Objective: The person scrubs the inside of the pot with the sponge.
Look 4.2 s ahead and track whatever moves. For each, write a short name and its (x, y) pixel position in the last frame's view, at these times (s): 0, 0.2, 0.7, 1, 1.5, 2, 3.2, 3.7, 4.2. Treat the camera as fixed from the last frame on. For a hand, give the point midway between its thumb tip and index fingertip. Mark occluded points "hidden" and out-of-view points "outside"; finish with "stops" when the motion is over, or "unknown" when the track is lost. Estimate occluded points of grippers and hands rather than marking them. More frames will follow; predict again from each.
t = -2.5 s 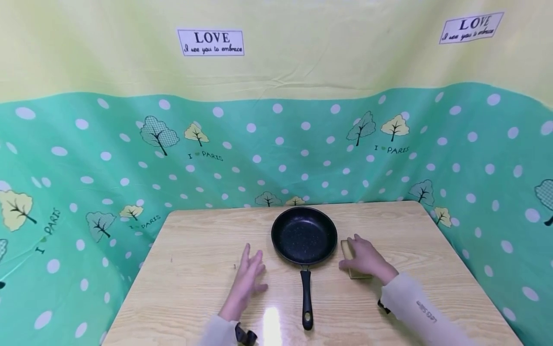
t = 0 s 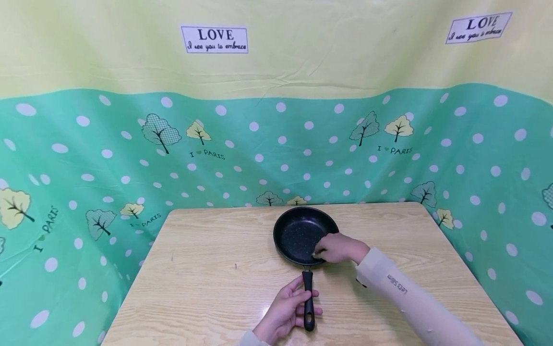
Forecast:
yellow and green sponge: (321, 253) (320, 254) (314, 259) (310, 259) (302, 258) (293, 254) (282, 235) (286, 224) (297, 216)
right hand: (314, 257) (313, 258) (311, 258) (307, 258) (297, 256) (287, 253) (276, 233) (280, 226) (289, 227)

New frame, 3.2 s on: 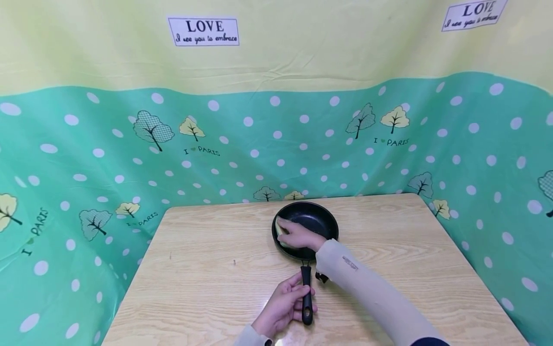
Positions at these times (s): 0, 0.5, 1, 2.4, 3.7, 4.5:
yellow and green sponge: (280, 231) (284, 219) (294, 211) (319, 212) (335, 224) (338, 232)
right hand: (274, 229) (278, 221) (286, 222) (303, 227) (317, 239) (319, 247)

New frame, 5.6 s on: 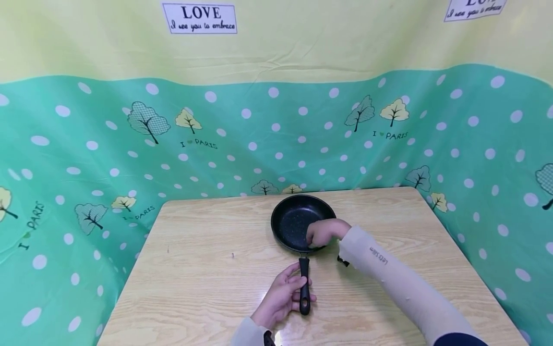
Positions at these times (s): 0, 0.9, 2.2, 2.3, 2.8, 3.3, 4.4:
yellow and green sponge: (318, 242) (309, 244) (290, 234) (288, 233) (283, 227) (287, 219) (312, 206)
right hand: (307, 249) (295, 245) (277, 231) (275, 229) (274, 218) (279, 213) (295, 219)

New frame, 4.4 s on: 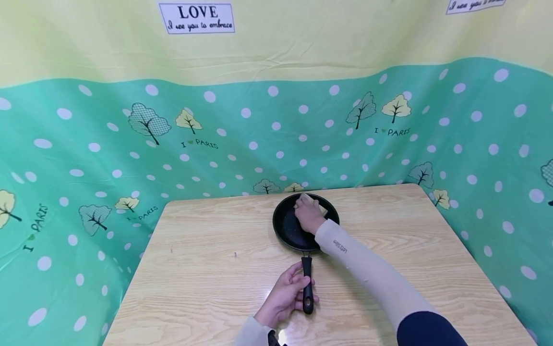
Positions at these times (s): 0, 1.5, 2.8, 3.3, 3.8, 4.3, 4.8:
yellow and green sponge: (314, 205) (333, 211) (328, 235) (321, 242) (319, 243) (314, 242) (305, 240)
right hand: (297, 217) (316, 226) (315, 241) (311, 246) (308, 246) (300, 245) (291, 239)

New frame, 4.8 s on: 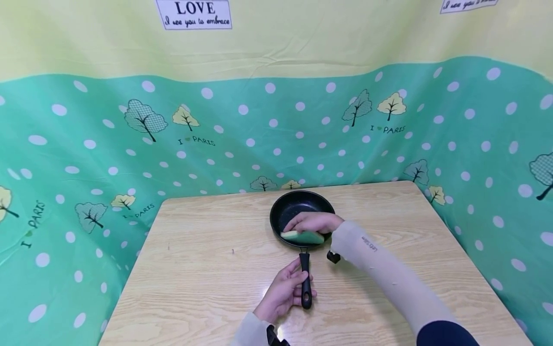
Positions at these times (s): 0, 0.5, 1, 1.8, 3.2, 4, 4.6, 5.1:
yellow and green sponge: (302, 236) (294, 235) (286, 230) (282, 219) (307, 201) (321, 202) (326, 206) (331, 210)
right hand: (288, 235) (280, 231) (274, 222) (273, 208) (293, 210) (305, 218) (311, 221) (315, 226)

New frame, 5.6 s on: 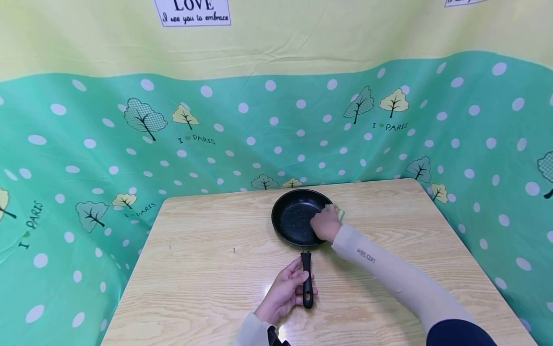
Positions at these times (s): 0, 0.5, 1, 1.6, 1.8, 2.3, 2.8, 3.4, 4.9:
yellow and green sponge: (336, 214) (335, 223) (320, 238) (313, 239) (308, 239) (297, 236) (289, 231) (284, 223) (320, 201)
right hand: (318, 230) (316, 237) (307, 243) (297, 242) (291, 239) (280, 233) (274, 224) (272, 212) (304, 216)

